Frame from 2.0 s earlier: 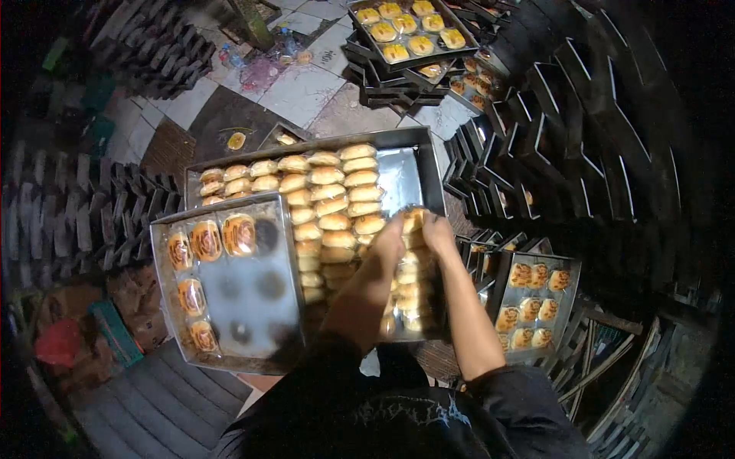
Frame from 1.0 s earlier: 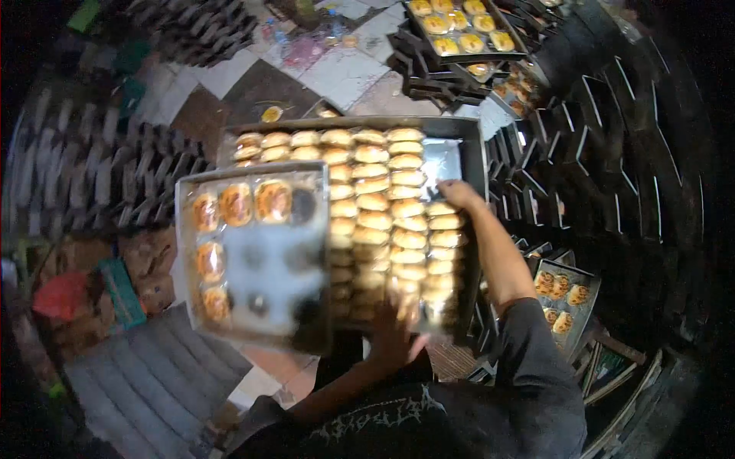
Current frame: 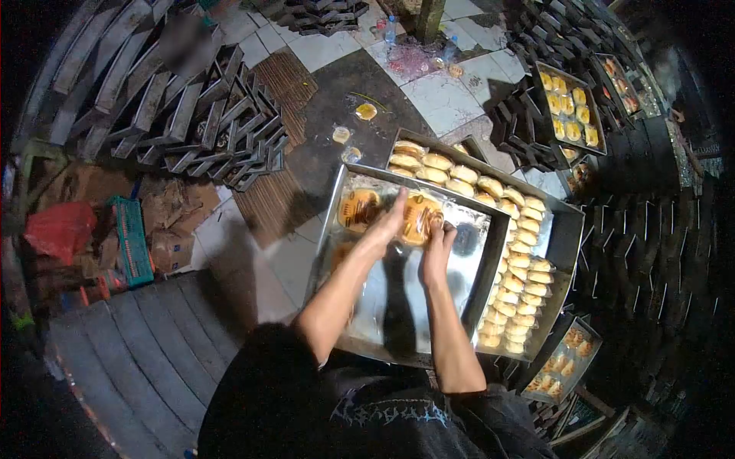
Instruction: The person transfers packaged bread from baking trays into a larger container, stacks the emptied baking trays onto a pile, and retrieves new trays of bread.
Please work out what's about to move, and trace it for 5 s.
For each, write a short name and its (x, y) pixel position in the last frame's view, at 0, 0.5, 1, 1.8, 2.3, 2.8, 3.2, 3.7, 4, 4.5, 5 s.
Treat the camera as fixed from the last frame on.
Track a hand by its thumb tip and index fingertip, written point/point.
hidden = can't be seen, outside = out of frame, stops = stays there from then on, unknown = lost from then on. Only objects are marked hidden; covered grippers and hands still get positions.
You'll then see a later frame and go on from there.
wrapped swirl-topped bun: (420, 218) (386, 203) (584, 273) (544, 235) (546, 245) (549, 256) stops
wrapped swirl-topped bun: (417, 223) (380, 205) (577, 274) (539, 231) (544, 237) (549, 244) stops
wrapped swirl-topped bun: (359, 209) (376, 208) (574, 276) (538, 227) (542, 230) (546, 233) stops
wrapped swirl-topped bun: (342, 257) (342, 257) (342, 257) (342, 257) (342, 257) (342, 257) (376, 281) (581, 231) (566, 229) (577, 215) (575, 219)
wrapped swirl-topped bun: (337, 309) (337, 309) (337, 309) (337, 309) (337, 309) (348, 317) (382, 281) (586, 229) (569, 227) stops
left hand: (399, 188)/(392, 203) (373, 184)/(380, 188) (576, 261)/(565, 254) (560, 264)/(560, 250) (410, 373)/(403, 367) (335, 316)/(324, 309) (375, 269)/(365, 255) (585, 230)/(579, 213) (564, 228)/(561, 214) (562, 215)/(561, 208) (303, 256)/(274, 249)
right hand: (432, 218)/(434, 214) (405, 198)/(402, 196) (592, 275)/(596, 262) (540, 226)/(537, 223) (573, 211)/(568, 212) (351, 319)/(355, 313) (404, 269)/(400, 269) (596, 234)/(596, 225) (579, 227)/(576, 222) (566, 243)/(580, 223) (549, 300)/(544, 297)

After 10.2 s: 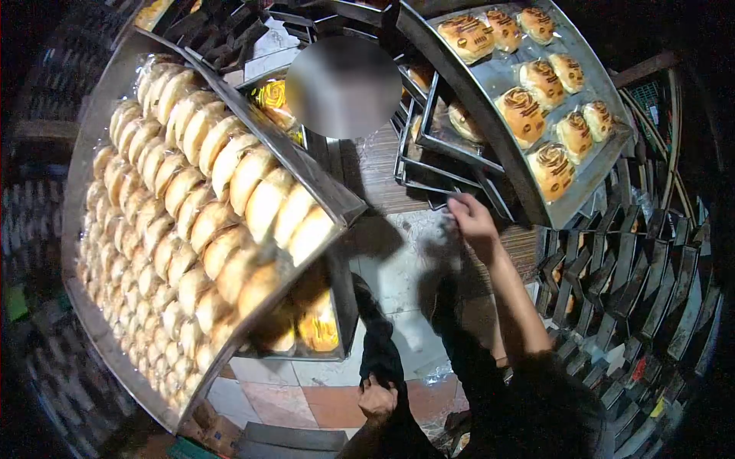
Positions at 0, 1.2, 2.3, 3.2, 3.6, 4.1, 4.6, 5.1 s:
left hand: (389, 384)/(372, 374) (386, 424)/(389, 421) (430, 381)/(426, 377) (425, 392)/(422, 387) (424, 386)/(422, 380) outside/(395, 456) outside outside
right hand: (453, 198)/(459, 188) (515, 301)/(500, 284) (445, 219)/(417, 216) (435, 230)/(423, 216) (410, 255)/(399, 247) (352, 438)/(360, 424) (222, 425)/(229, 418) unknown

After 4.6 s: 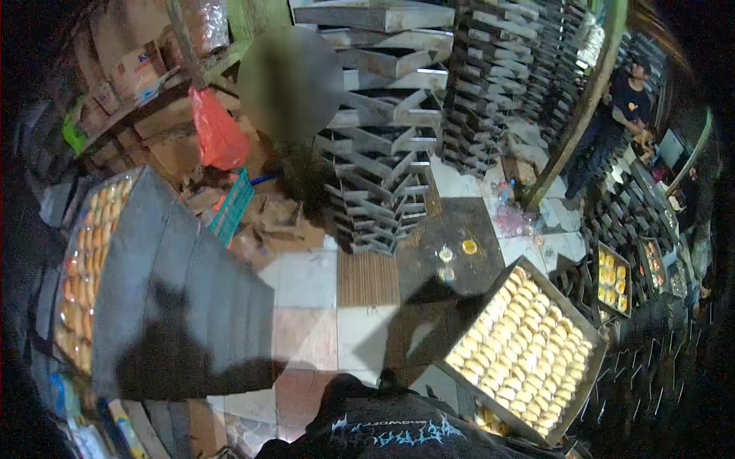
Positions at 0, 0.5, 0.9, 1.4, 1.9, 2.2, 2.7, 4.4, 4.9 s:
left hand: (290, 406)/(294, 408) (265, 315)/(269, 318) (259, 294)/(263, 298) (269, 270)/(274, 272) (279, 321)/(284, 320) (311, 331)/(313, 335) (347, 329)/(331, 330) (333, 328)/(326, 336) (333, 327)/(327, 336)
right hand: (451, 398)/(455, 403) (339, 47)/(342, 53) (330, 26)/(330, 32) (344, 77)/(360, 77) (338, 118)/(343, 118) (354, 146)/(361, 143) (349, 165)/(349, 159) (354, 206)/(353, 201) (350, 222)/(349, 219)

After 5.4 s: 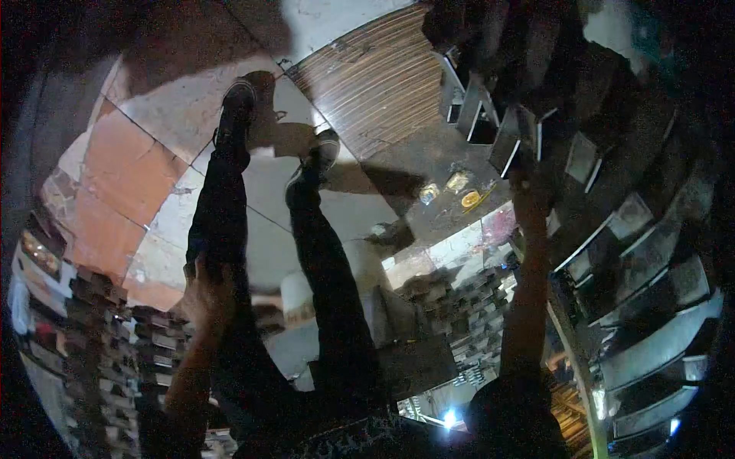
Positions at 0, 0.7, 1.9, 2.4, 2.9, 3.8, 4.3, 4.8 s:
left hand: (224, 266)/(201, 254) (211, 264)/(192, 246) (169, 259)/(143, 231) outside (146, 421)/(137, 407) (98, 452)/(77, 410) (81, 431)/(60, 376) unknown
right hand: (510, 171)/(520, 157) (470, 117)/(470, 100) (299, 365)/(294, 345) (217, 400)/(211, 385) (123, 398)/(117, 396) (164, 429)/(159, 420) (137, 401)/(130, 397) (176, 397)/(169, 393)

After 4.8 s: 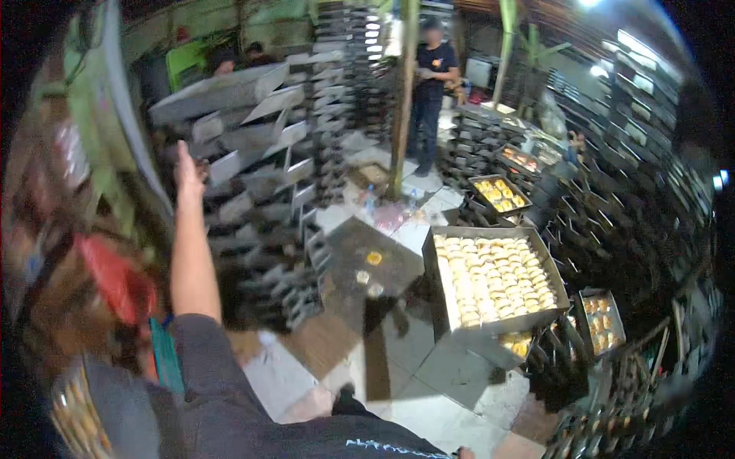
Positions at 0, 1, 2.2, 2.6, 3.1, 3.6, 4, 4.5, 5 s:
square metal baking tray: (218, 94) (258, 84) (474, 278) (458, 290) (461, 287) (460, 288) (466, 284) (478, 277) (477, 278)
left hand: (182, 138)/(190, 150) (255, 97)/(257, 90) (444, 315)/(445, 315) (426, 328)/(422, 322) (429, 319)/(421, 318) (431, 318)/(408, 322) (462, 326)/(446, 332) (492, 330)/(485, 322) (487, 323)/(483, 321)
right hand: (461, 439)/(456, 444) (451, 445)/(441, 448) outside (527, 405)/(529, 408) (574, 322)/(578, 329) (573, 313)/(575, 319) (563, 309)/(564, 313) (571, 305)/(579, 308) (573, 317)/(577, 323)

